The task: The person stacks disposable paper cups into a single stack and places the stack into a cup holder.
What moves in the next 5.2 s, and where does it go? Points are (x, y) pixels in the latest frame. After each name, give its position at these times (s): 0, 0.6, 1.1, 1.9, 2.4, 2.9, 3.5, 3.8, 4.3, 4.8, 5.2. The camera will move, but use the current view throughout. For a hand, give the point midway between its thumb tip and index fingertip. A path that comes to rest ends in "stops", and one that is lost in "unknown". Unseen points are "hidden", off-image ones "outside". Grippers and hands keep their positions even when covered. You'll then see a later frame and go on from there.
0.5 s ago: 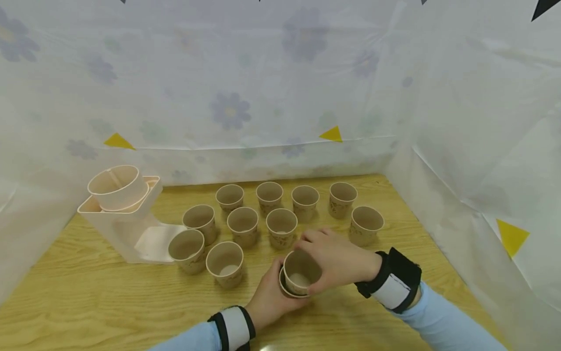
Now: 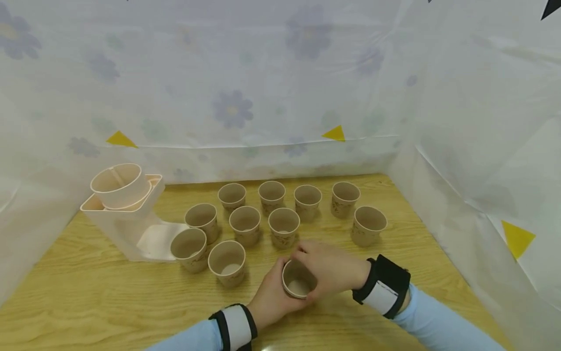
brown paper cup: (368, 225) (364, 225) (355, 224) (299, 262) (294, 271) (293, 274) hidden hidden hidden hidden hidden
brown paper cup: (345, 199) (345, 199) (345, 199) (345, 199) (345, 199) (345, 199) (341, 199) (342, 198) (334, 190) (304, 259) (301, 270)
right hand: (301, 281) (365, 214) (358, 215) (303, 259) (298, 273) (296, 274) (343, 187) (344, 188) (335, 186) (307, 255) (302, 271)

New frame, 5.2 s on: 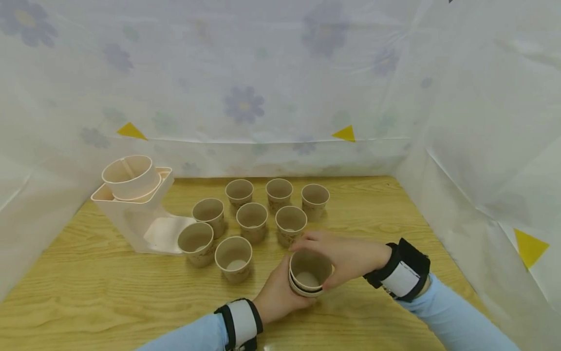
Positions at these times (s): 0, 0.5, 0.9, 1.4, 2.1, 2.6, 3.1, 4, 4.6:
brown paper cup: (315, 200) (315, 200) (314, 200) (318, 201) (315, 257) (310, 269) hidden hidden hidden
brown paper cup: (291, 224) (291, 224) (291, 224) (291, 224) (291, 224) (291, 224) (291, 225) (311, 215) (311, 265)
right hand: (309, 270) (309, 211) (319, 191) (323, 193) (321, 252) (314, 269) (301, 223) (317, 210) (316, 262)

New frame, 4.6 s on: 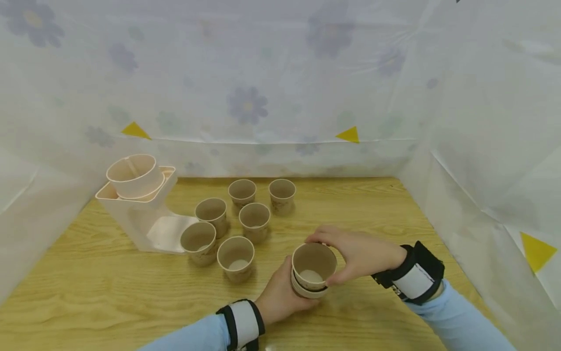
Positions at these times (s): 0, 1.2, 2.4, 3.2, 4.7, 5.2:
brown paper cup: (237, 258) (246, 254) (318, 248) (312, 270) hidden hidden
brown paper cup: (199, 243) (199, 243) (199, 243) (199, 243) (305, 240) (318, 267)
left hand: (316, 277) (261, 248) (324, 243) (305, 254) (299, 231) (314, 256)
right hand: (318, 263) (313, 276) stops

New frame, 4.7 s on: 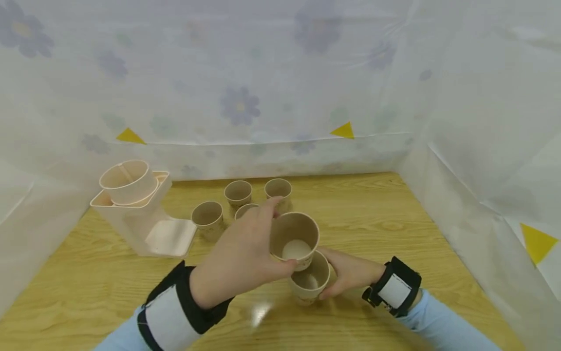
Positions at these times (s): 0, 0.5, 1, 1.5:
brown paper cup: (295, 241) (311, 267) (308, 270) hidden
brown paper cup: (246, 211) (246, 211) (246, 211) (257, 219)
left hand: (291, 232) (308, 256) (298, 243) (262, 213)

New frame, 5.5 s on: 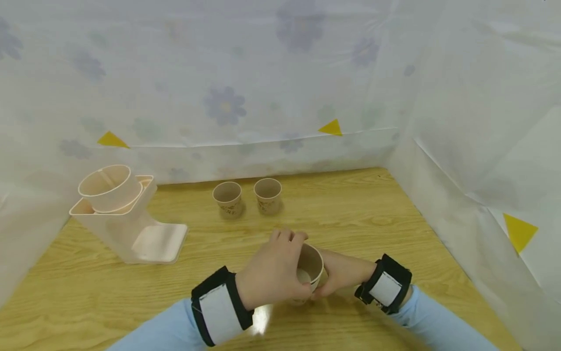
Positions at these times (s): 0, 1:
brown paper cup: (305, 293) (298, 284)
left hand: (310, 259) (232, 192)

